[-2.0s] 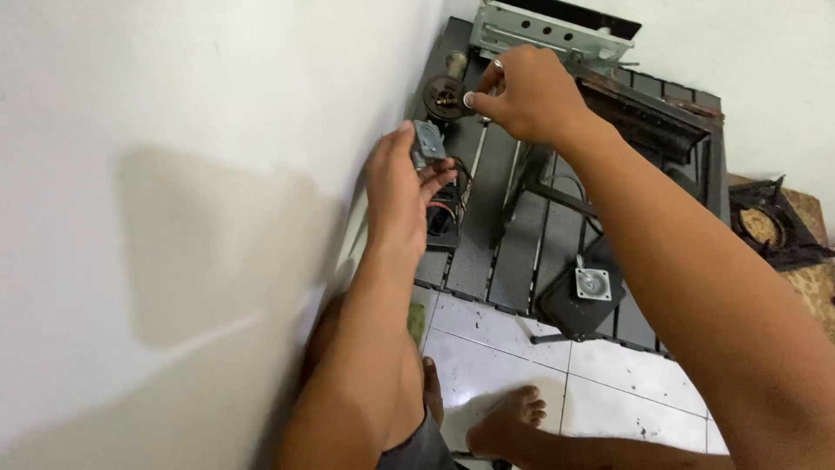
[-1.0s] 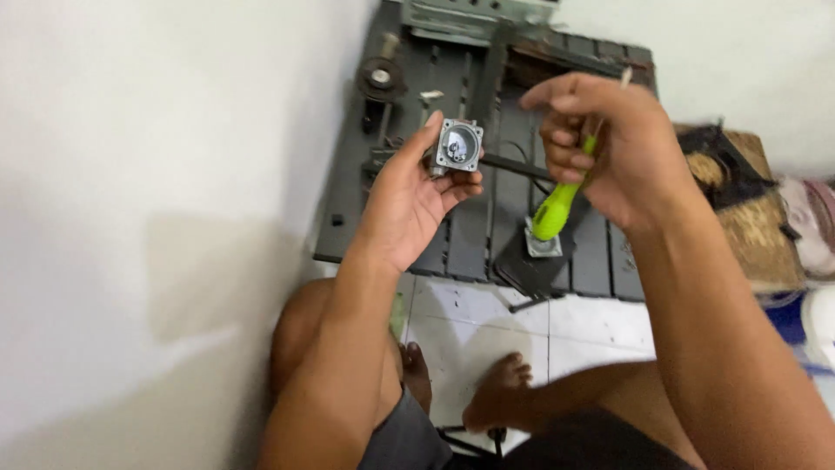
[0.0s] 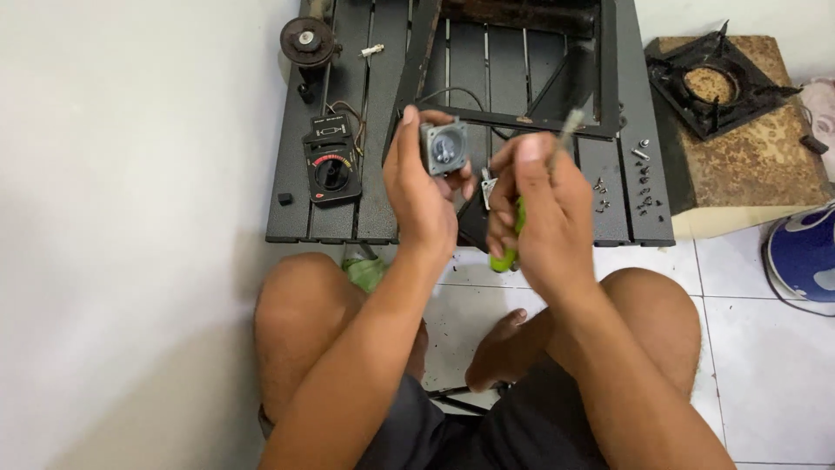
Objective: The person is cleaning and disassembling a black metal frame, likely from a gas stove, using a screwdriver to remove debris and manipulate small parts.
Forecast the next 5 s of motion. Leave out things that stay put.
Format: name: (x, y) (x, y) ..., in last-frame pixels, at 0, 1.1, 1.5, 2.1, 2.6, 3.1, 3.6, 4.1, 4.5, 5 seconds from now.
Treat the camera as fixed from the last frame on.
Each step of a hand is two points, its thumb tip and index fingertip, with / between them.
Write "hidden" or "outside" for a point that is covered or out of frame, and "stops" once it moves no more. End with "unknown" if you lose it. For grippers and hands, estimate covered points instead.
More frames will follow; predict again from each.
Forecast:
green-handled screwdriver: (524, 209) (510, 217) (504, 217) (503, 218) (517, 214) (509, 225) (504, 212) (507, 213) (489, 201) (493, 213)
left hand: (408, 114)/(447, 123) (447, 150)/(462, 112) (416, 115)/(459, 115) (419, 116)/(461, 120) (432, 126)/(470, 134) (443, 135)/(474, 145) (444, 136)/(474, 149) (428, 123)/(462, 131) (440, 134)/(462, 143) (438, 139)/(459, 151)
right hand: (529, 146)/(491, 165) (493, 196)/(472, 190) (489, 191)/(471, 188) (489, 193)/(472, 188) (503, 190)/(474, 167) (489, 201)/(471, 181) (491, 210)/(476, 184) (495, 198)/(471, 164) (485, 205)/(466, 182) (483, 213)/(468, 184)

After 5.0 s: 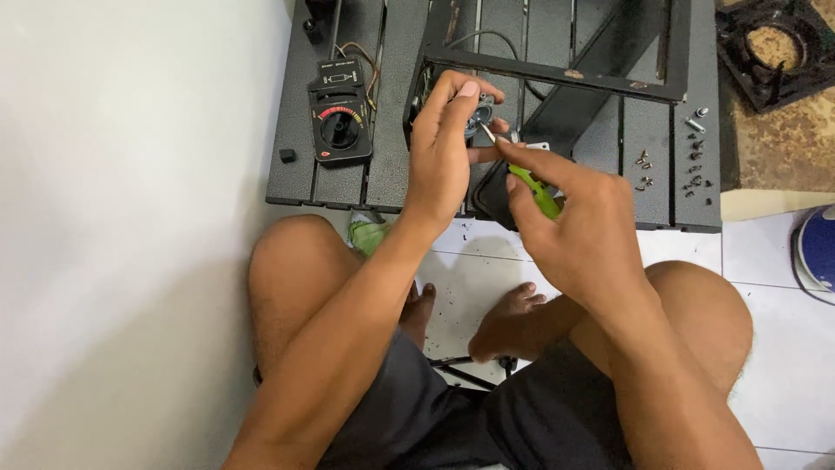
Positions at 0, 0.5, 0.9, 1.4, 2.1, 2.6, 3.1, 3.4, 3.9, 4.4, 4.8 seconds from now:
grey metal valve body: (479, 119) (479, 119) (483, 115) (469, 117) (473, 141) stops
green-handled screwdriver: (528, 183) (522, 194) (546, 199) (546, 201) (544, 207) (542, 211) (549, 215) (546, 218) (525, 200) (533, 213) (529, 194)
left hand: (470, 89)/(494, 105) (471, 89)/(494, 106) (479, 82)/(479, 56) (468, 73)/(490, 53) (491, 109)/(507, 86) (493, 112)/(511, 107) (496, 116)/(520, 115) (497, 119)/(521, 121) stops
right hand: (516, 182)/(500, 146) (504, 185)/(500, 142) (527, 176)/(505, 142) (526, 181)/(501, 145) (529, 188)/(497, 148) (519, 186)/(495, 151) (521, 187)/(497, 156) (519, 190)/(495, 155) (514, 191)/(493, 158) (518, 203)/(497, 159) (521, 199)/(498, 151)

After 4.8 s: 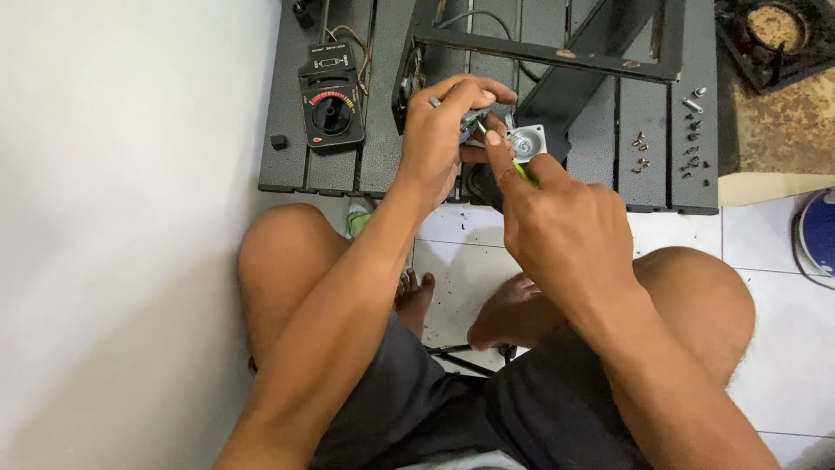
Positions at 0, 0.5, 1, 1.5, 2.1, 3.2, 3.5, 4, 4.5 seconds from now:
grey metal valve body: (470, 123) (466, 109) (487, 112) (525, 93) (521, 95) (286, 51) (288, 49) (280, 45) (277, 35)
green-handled screwdriver: (522, 175) (558, 175) (553, 164) (581, 146) (588, 146) (391, 175) (407, 173) (575, 121) (562, 130)
left hand: (488, 98)/(509, 105) (462, 37)/(509, 68) (448, 50)/outside (500, 72)/(529, 44) (532, 127)/(528, 53) (312, 65)/(270, 27) (313, 60)/(266, 25) (298, 46)/(259, 9) (288, 36)/outside
right hand: (515, 181)/(491, 131) (535, 151)/(519, 113) (520, 125)/(509, 143) (549, 109)/(536, 122) (562, 101)/(549, 132) (344, 153)/(351, 178) (359, 153)/(368, 179) (539, 122)/(540, 142) (514, 147)/(544, 143)

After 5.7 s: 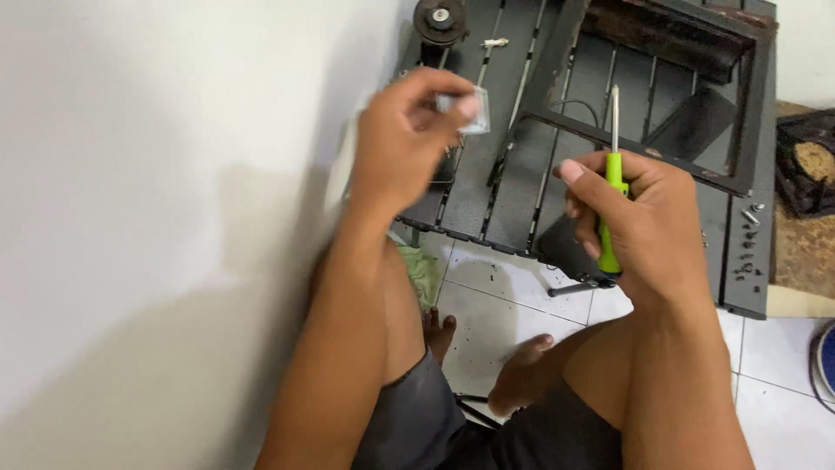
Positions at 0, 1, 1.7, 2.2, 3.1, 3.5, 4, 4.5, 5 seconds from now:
green-handled screwdriver: (613, 185) (605, 201) (604, 203) (608, 203) (790, 235) (796, 242) (753, 277) (729, 261) (695, 294)
square silver valve cover: (466, 111) (417, 129) (401, 127) (398, 129) stops
long black metal panel: (646, 176) (646, 176) (646, 176) (646, 176) (646, 176) (646, 176) (677, 191) (647, 202) (539, 289)
left hand: (477, 103)/(476, 90) (422, 123)/(423, 119) (380, 134)/(396, 122) (373, 144)/(387, 127) (524, 150)/(524, 116) (521, 150)/(519, 115) (663, 302)/(633, 196) (613, 272)/(593, 183) (488, 391)/(471, 311)
right hand: (566, 168)/(564, 188) (560, 183)/(564, 210) (559, 184)/(566, 214) (563, 183)/(566, 211) (772, 195)/(753, 203) (763, 204)/(765, 208) (722, 255)/(710, 253) (699, 257)/(691, 253) (647, 282)/(633, 324)

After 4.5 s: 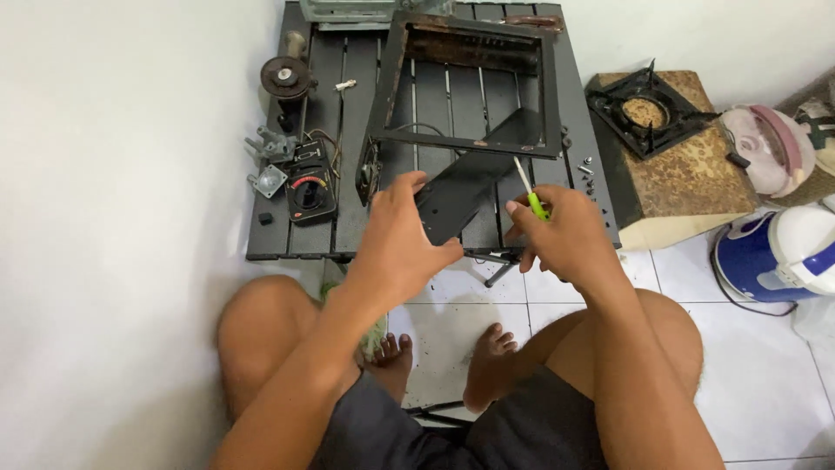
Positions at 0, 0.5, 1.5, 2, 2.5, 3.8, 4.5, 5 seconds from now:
green-handled screwdriver: (536, 206) (506, 239) (537, 187) (479, 47) outside outside (589, 133) (589, 123)
long black metal panel: (474, 179) (400, 275) (462, 141) outside outside outside stops
left hand: (450, 242)/(419, 176) (372, 376)/(338, 311) (363, 257)/(266, 164) (312, 21)/outside outside (380, 25)/(367, 18) (391, 132)/(358, 120) (370, 168)/(359, 135)
right hand: (512, 210)/(514, 209) (469, 241)/(476, 279) (496, 150)/(531, 178) outside/(449, 8) outside outside (555, 124)/(562, 132) (557, 93)/(576, 95)

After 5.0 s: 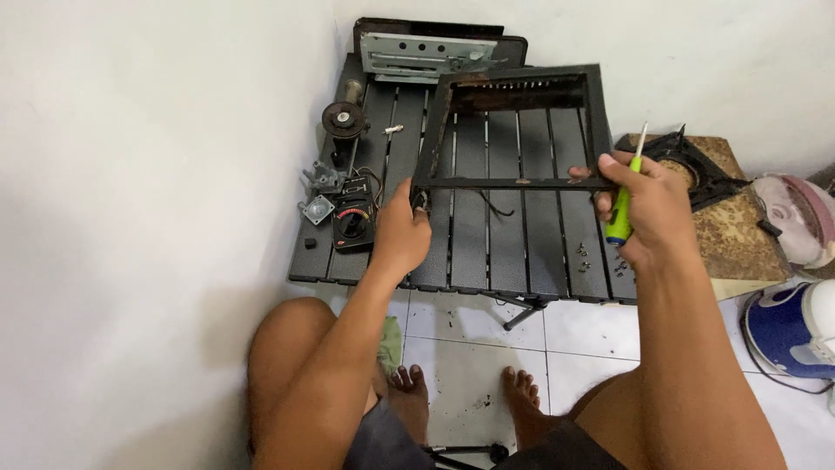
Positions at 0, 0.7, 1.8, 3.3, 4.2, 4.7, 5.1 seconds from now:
green-handled screwdriver: (628, 187) (638, 178) (636, 178) (563, 176) (544, 228) (553, 205) (565, 197)
black metal stove frame: (515, 131) (528, 123) (490, 91) (511, 130) (461, 134) (445, 127) (431, 120)
left hand: (418, 209)/(410, 178) (433, 196)/(422, 173) (467, 203)/(435, 174) (490, 211)/(495, 187) (471, 184)/(468, 149) (490, 201)/(464, 170) (488, 200)/(467, 182)
right hand: (599, 158)/(617, 162) (615, 146)/(606, 150) (603, 163)/(606, 154) (524, 163)/(531, 134) (516, 194)/(506, 207) (518, 181)/(523, 183) (529, 179)/(531, 175)

